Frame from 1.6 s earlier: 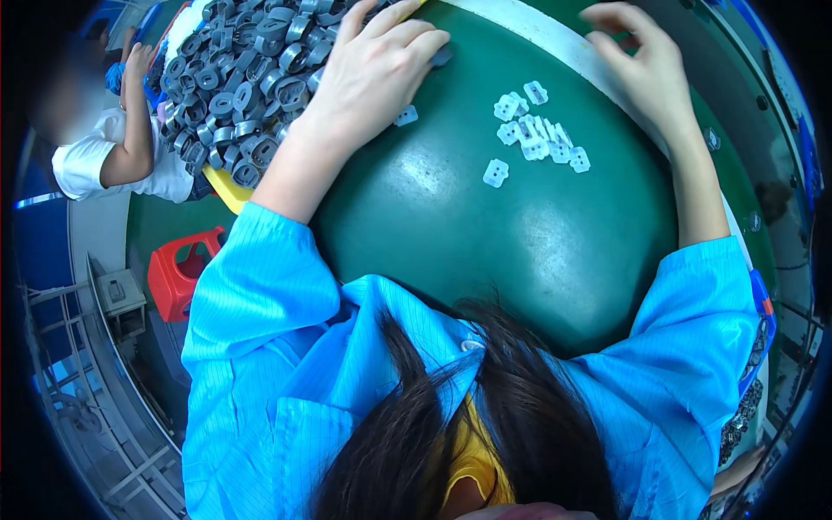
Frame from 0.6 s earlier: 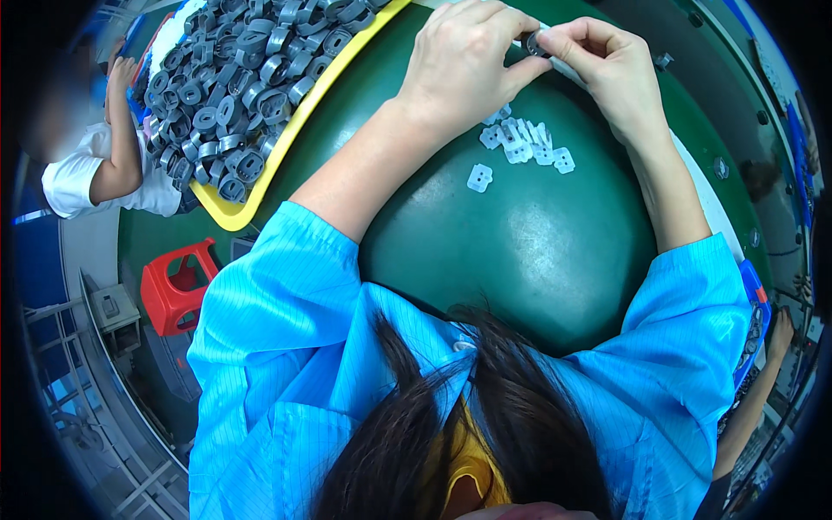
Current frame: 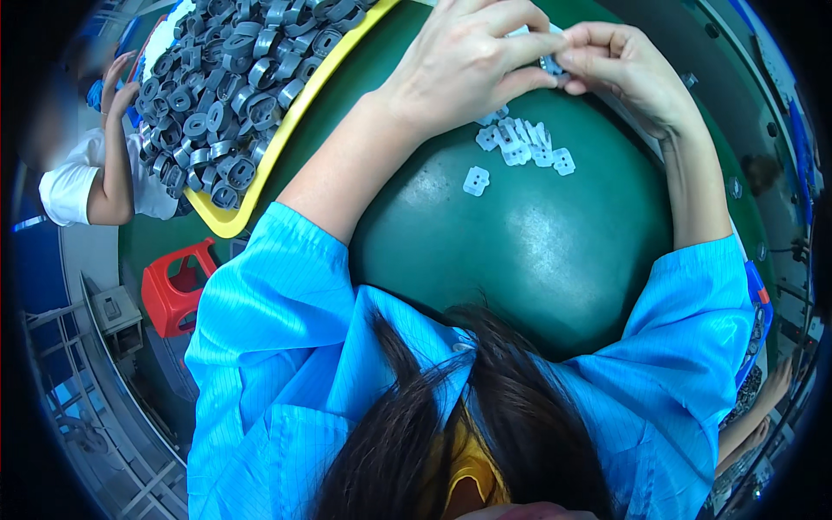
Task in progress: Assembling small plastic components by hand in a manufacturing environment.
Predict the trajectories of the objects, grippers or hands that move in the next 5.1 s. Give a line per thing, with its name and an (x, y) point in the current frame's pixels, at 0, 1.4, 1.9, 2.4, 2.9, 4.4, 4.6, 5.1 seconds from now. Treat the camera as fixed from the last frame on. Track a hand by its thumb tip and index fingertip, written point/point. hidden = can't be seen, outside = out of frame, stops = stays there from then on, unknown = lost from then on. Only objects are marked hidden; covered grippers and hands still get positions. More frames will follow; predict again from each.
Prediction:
gray oval plastic housing: (556, 68) (545, 31) (600, 31) (714, 129) stops
gray oval plastic housing: hidden hidden (481, 53) (496, 35) (513, 29) (536, 48) (547, 43) hidden
gray oval plastic housing: hidden hidden hidden hidden (496, 25) (519, 47) (521, 36) (492, 19)
small white plastic insert: (553, 65) (545, 33) hidden hidden hidden hidden hidden hidden
small white plastic insert: hidden hidden hidden (531, 110) (542, 79) hidden (550, 44) hidden
left hand: (540, 69)/(557, 37) (526, 52)/(550, 8) (477, 56)/(509, 14) (505, 59)/(506, 20) (515, 51)/(511, 11) (538, 72)/(554, 30) (529, 67)/(547, 24) (507, 41)/(502, 14)
right hand: (560, 57)/(552, 52) (571, 29)/(547, 8) (600, 31)/(598, 18) (540, 123)/(546, 94) (561, 86)/(550, 70) (546, 56)/(540, 39) (543, 38)/(539, 24) (587, 33)/(602, 31)

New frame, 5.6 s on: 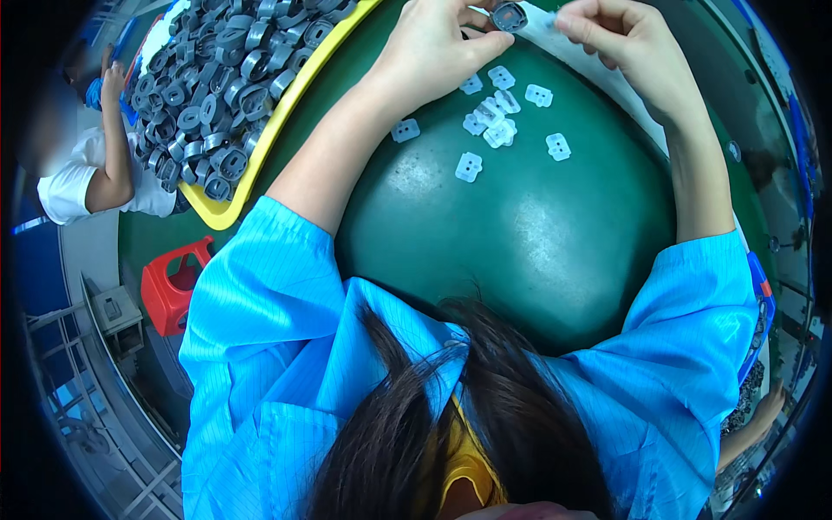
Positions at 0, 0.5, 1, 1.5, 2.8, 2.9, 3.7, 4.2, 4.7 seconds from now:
gray oval plastic housing: (508, 16) (504, 21) (527, 53) (583, 14) hidden hidden hidden (692, 106) hidden
gray oval plastic housing: hidden hidden hidden hidden (503, 28) (510, 26) (524, 40) (523, 29) (612, 19)
small white plastic insert: (546, 21) (511, 22) (525, 52) hidden hidden hidden hidden hidden hidden
small white plastic insert: (538, 95) (538, 95) (538, 95) (538, 95) (529, 33) (524, 31) (526, 43) (528, 31) hidden
left hand: (508, 42)/outside (518, 38)/(514, 2) (527, 75)/(554, 38) (524, 31)/outside (511, 50)/(517, 14) (516, 50)/(526, 16) (527, 56)/(543, 19) (535, 54)/(545, 10) (410, 166)/(439, 93)
right hand: (547, 27)/(552, 32) (526, 15)/(533, 3) (535, 54)/(531, 43) (580, 14)/(583, 7) (535, 44)/(536, 39) (532, 32)/(536, 32) (537, 42)/(531, 37) (537, 11)/(530, 17) (604, 20)/(613, 3)

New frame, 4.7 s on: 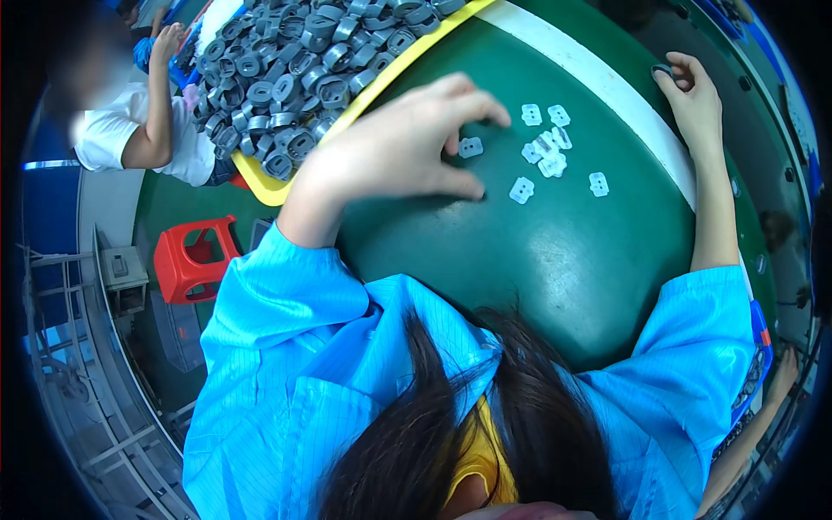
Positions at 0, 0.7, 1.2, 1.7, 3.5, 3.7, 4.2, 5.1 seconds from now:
gray oval plastic housing: (663, 71) (702, 116) stops
gray oval plastic housing: hidden hidden (517, 46) (552, 50) (596, 72) (599, 80) (644, 66) (702, 125)
gray oval plastic housing: hidden hidden hidden (532, 47) (573, 66) (572, 70) (538, 22) (568, 57)
left hand: (473, 182)/(510, 119) outside (533, 52)/(537, 26) (561, 70)/(559, 37) (590, 97)/(600, 55) (589, 98)/(608, 72) (566, 42)/(551, 20) (576, 77)/(576, 39)
right hand: (654, 69)/(664, 53) (584, 103)/(582, 63) (589, 79)/(586, 74) (606, 99)/(611, 94) (597, 71)/(591, 62) (600, 87)/(597, 77) (636, 65)/(637, 51) (599, 80)/(594, 76)

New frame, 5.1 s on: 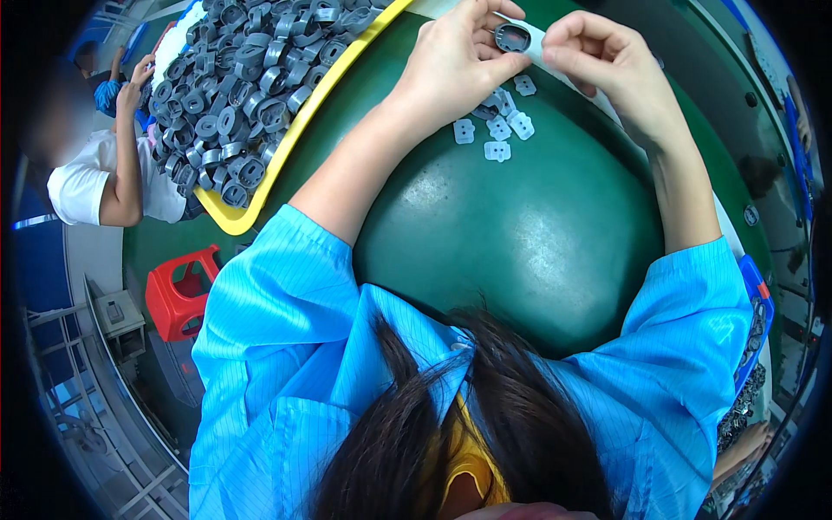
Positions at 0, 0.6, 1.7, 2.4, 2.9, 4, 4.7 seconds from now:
gray oval plastic housing: (666, 86) (726, 155) (726, 155) (726, 155) (726, 155) (726, 155) hidden
gray oval plastic housing: (512, 38) (522, 36) (534, 45) (579, 51) hidden (718, 155) (718, 155)
gray oval plastic housing: hidden hidden hidden hidden (468, 42) (519, 40) (538, 66)
gray oval plastic housing: hidden hidden hidden hidden hidden (495, 41) (510, 59)
left hand: (523, 57)/(519, 18) (534, 56)/(520, 27) (532, 60)/(526, 27) (514, 106)/(520, 68) (481, 42)/(477, 29) (524, 62)/(511, 24) (527, 81)/(543, 47)
right hand: (546, 56)/(542, 53) (537, 36)/(531, 38) (549, 46)/(535, 37) (574, 43)/(566, 31) (561, 61)/(567, 46) (525, 37)/(526, 41) (545, 72)/(539, 63)

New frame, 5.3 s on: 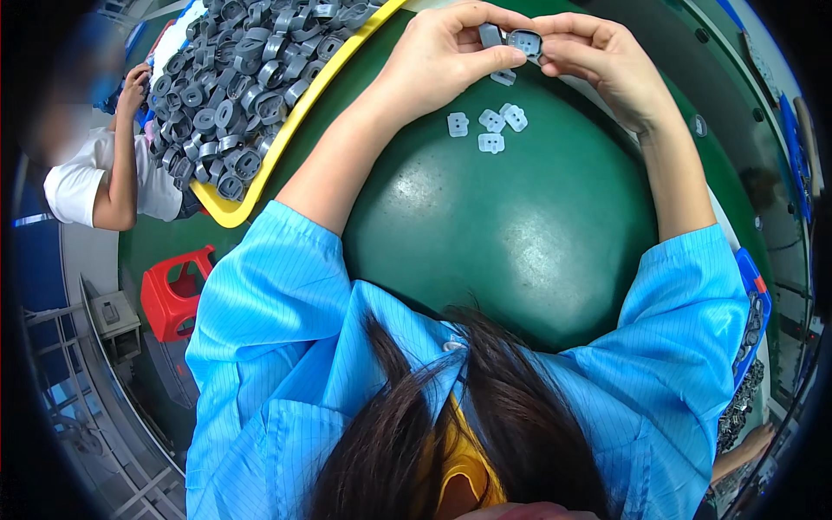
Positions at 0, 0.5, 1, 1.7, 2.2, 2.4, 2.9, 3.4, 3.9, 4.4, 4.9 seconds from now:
gray oval plastic housing: (524, 43) (543, 27) (589, 43) (651, 75) (651, 75) (651, 75) (651, 75) (651, 75) (651, 75) (651, 75) hidden
gray oval plastic housing: (490, 35) (518, 18) (449, 14) (498, 18) (472, 37) (507, 51) (448, 20) (512, 47) (559, 64) outside hidden
left hand: (516, 67)/(530, 37) (526, 50)/(539, 17) (470, 17)/(467, 1) (522, 51)/(506, 23) (520, 54)/(514, 25) (528, 72)/(525, 40) (519, 50)/(506, 23) (538, 75)/(537, 44) (539, 59)/(534, 18) (519, 68)/(518, 32) (529, 149)/(535, 114)
right hand: (540, 42)/(528, 30) (541, 33)/(533, 16) (556, 48)/(548, 30) (517, 35)/(516, 33) (518, 38)/(513, 33) (540, 52)/(531, 47) (525, 43)/(529, 37) (542, 63)/(534, 57) (535, 31)/(527, 21) (600, 33)/(606, 21) outside

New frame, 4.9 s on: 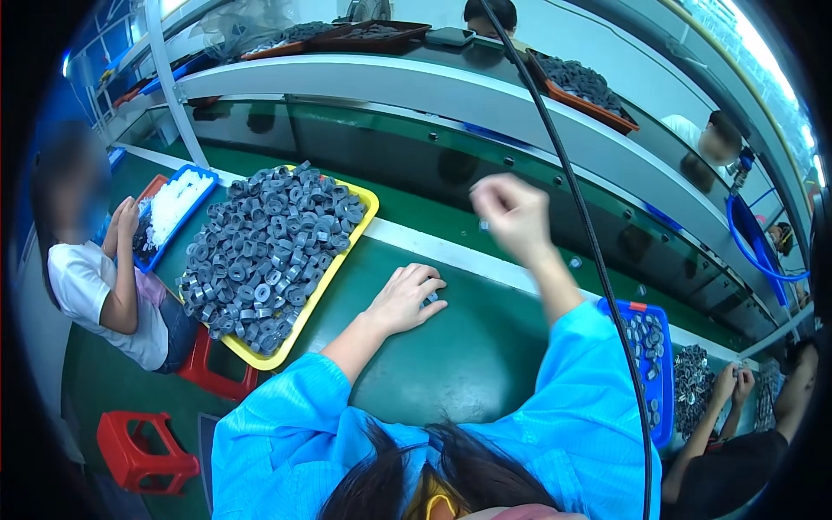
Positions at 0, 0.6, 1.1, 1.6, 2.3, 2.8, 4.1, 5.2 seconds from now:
orange plastic tray: (582, 101) (605, 107) (628, 87) (495, 272) (430, 251) (588, 197) hidden hidden
pile of white plastic inserts: hidden hidden (640, 75) (499, 275) (429, 308) stops
handful of gray plastic housings: hidden hidden hidden hidden hidden hidden (345, 227) (394, 231)
left hand: (452, 307)/(451, 287) (447, 305)/(447, 290) (451, 303)/(452, 288) (365, 227)/(403, 222) (341, 230)/(382, 220) (416, 258)/(425, 260) (353, 236)/(353, 215) (410, 237)/(403, 221)
right hand: (502, 195)/(501, 194) (640, 110)/(640, 119) (676, 120)/(666, 120) (577, 257)/(579, 264) (494, 283)/(503, 273) (677, 199)/(672, 196) (462, 214)/(450, 215) (410, 383)/(392, 374)

